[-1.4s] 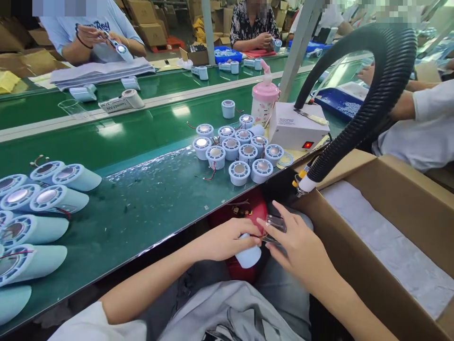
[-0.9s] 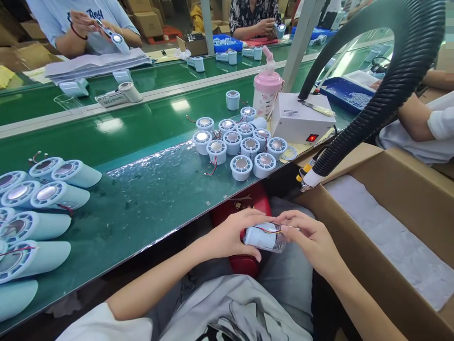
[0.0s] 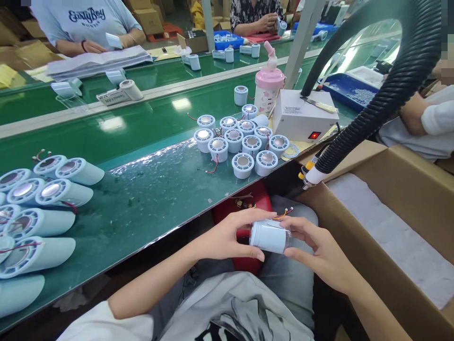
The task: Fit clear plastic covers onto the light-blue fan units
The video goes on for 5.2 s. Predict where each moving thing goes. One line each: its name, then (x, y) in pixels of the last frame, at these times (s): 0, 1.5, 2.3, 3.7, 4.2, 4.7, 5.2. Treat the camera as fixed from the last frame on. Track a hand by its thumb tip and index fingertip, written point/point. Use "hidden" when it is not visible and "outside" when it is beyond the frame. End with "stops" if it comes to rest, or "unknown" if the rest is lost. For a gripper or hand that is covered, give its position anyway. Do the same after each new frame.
light-blue fan unit: (268, 236) (271, 239) (270, 242) (198, 78) stops
light-blue fan unit: (204, 140) (204, 140) (204, 140) (204, 140) (192, 145) (210, 178) (239, 231)
clear plastic cover: (274, 237) (279, 241) (276, 243) (199, 83) stops
white packing sheet: (392, 237) (392, 237) (392, 237) (392, 237) (368, 201) (392, 195) (426, 212)
left hand: (266, 266)/(280, 216) (266, 266)/(281, 224) (264, 270)/(277, 218) (194, 109)/(189, 106) (197, 145)/(192, 139) unknown
right hand: (282, 248)/(279, 227) (282, 218)/(271, 244) (285, 255)/(274, 226) unknown

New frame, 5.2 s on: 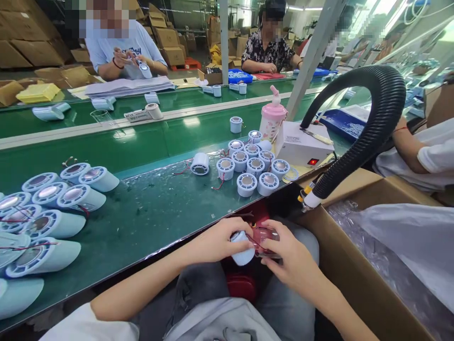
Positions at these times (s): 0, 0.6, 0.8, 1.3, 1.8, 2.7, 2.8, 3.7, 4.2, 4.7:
light-blue fan unit: (242, 248) (250, 246) (254, 243) (264, 247) (265, 253) (268, 256) (269, 256) (297, 220) (288, 236) (284, 249)
clear plastic cover: (265, 241) (273, 244) (271, 253) (272, 250) (273, 255) (277, 258) (277, 259) (303, 227) (296, 239) (288, 252)
left hand: (256, 249)/(255, 243) (263, 258)/(263, 241) (263, 270)/(265, 234) (266, 271)/(272, 232) (263, 286)/(275, 233) (263, 289)/(276, 237) (262, 289)/(276, 237) (295, 230)/(298, 206) (282, 260)/(292, 225) (281, 274)/(287, 231)
right hand: (265, 255)/(256, 248) (269, 254)/(264, 252) (274, 248)/(275, 261) (276, 268)/(272, 246) (279, 275)/(279, 249) (286, 244)/(278, 247) (286, 241)/(276, 249) (301, 216)/(288, 224) (295, 229)/(286, 252) (292, 276)/(292, 247)

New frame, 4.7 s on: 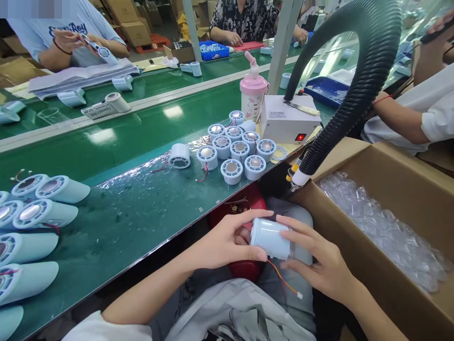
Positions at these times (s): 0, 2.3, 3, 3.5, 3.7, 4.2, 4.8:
light-blue fan unit: (270, 239) (217, 100) stops
light-blue fan unit: (179, 156) (209, 200) (242, 257) (256, 239) (259, 233) (262, 239) (283, 197)
clear plastic cover: (275, 241) (217, 102) stops
clear plastic cover: hidden (282, 239) (268, 236) (267, 243) (268, 236) (270, 242) (288, 202)
left hand: (270, 264)/(274, 216) (195, 179)/(215, 198) (262, 252)/(254, 251) (261, 269)/(267, 224) (263, 259)/(263, 216) (259, 271)/(264, 215) (291, 189)/(288, 183)
right hand: (283, 260)/(279, 234) (288, 252)/(274, 236) (268, 248)/(256, 243) (271, 229)/(281, 247) (274, 242)/(273, 240) (275, 260)/(273, 235) (287, 208)/(294, 197)

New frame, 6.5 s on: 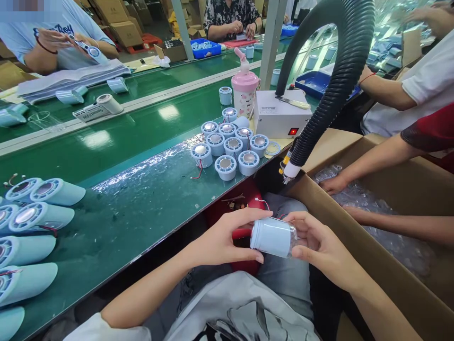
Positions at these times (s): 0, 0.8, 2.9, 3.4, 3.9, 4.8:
light-blue fan unit: (271, 237) (269, 238) (194, 82) (194, 105) stops
light-blue fan unit: (201, 155) (201, 155) (201, 155) (197, 155) (183, 186) (241, 242)
clear plastic cover: (280, 239) (278, 240) (190, 95) (182, 107) stops
clear plastic cover: hidden hidden hidden hidden (329, 226) (266, 231)
left hand: (265, 268)/(274, 214) (262, 269)/(276, 217) (220, 101)/(217, 99) (209, 166)/(194, 158) (198, 196)/(196, 182) (254, 239)/(257, 235)
right hand: (289, 247)/(282, 224) (287, 215)/(271, 233) (349, 201)/(348, 199) (276, 162)/(274, 158) (301, 214)/(298, 202) (264, 240)/(255, 232)

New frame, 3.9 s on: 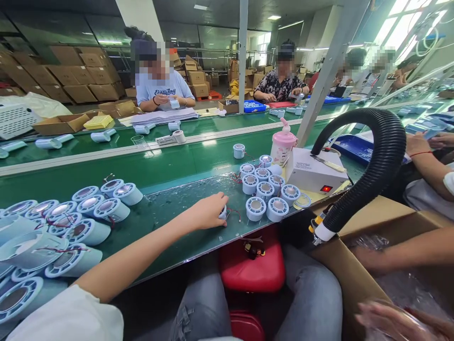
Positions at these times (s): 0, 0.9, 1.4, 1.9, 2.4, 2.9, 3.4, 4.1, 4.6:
light-blue fan unit: (222, 213) (265, 292) (271, 280) (283, 287) (284, 290) (286, 294) stops
clear plastic cover: (379, 320) (292, 289) (293, 288) (293, 293) (291, 294) (296, 299) stops
left hand: (230, 226)/(231, 211) (279, 296)/(281, 292) (282, 294)/(285, 273) (283, 325)/(297, 275) (282, 326)/(294, 270) (280, 338)/(298, 274) (278, 339)/(299, 276) (281, 337)/(301, 284) (288, 324)/(295, 274)
right hand: (338, 286)/(335, 269) (288, 302)/(280, 287) (284, 298)/(286, 308) (303, 282)/(310, 311) (299, 323)/(298, 289) (305, 317)/(302, 285) (309, 290)/(299, 292) (304, 278)/(285, 311) (300, 333)/(299, 298)

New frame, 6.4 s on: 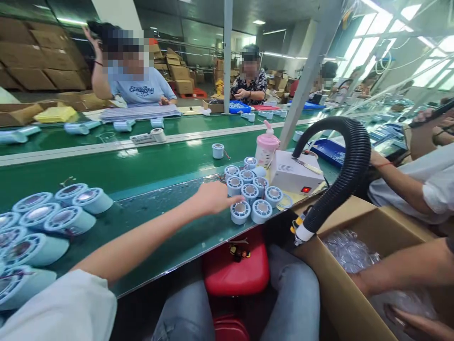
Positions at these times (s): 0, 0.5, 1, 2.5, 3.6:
light-blue fan unit: (240, 212) (231, 212) (252, 294) (268, 301) (270, 304)
clear plastic cover: hidden hidden (291, 299) (276, 307) (280, 311)
left hand: (246, 197)/(225, 201) (232, 203)/(235, 208) (266, 272)/(267, 289) (264, 340)/(279, 275) outside/(280, 279)

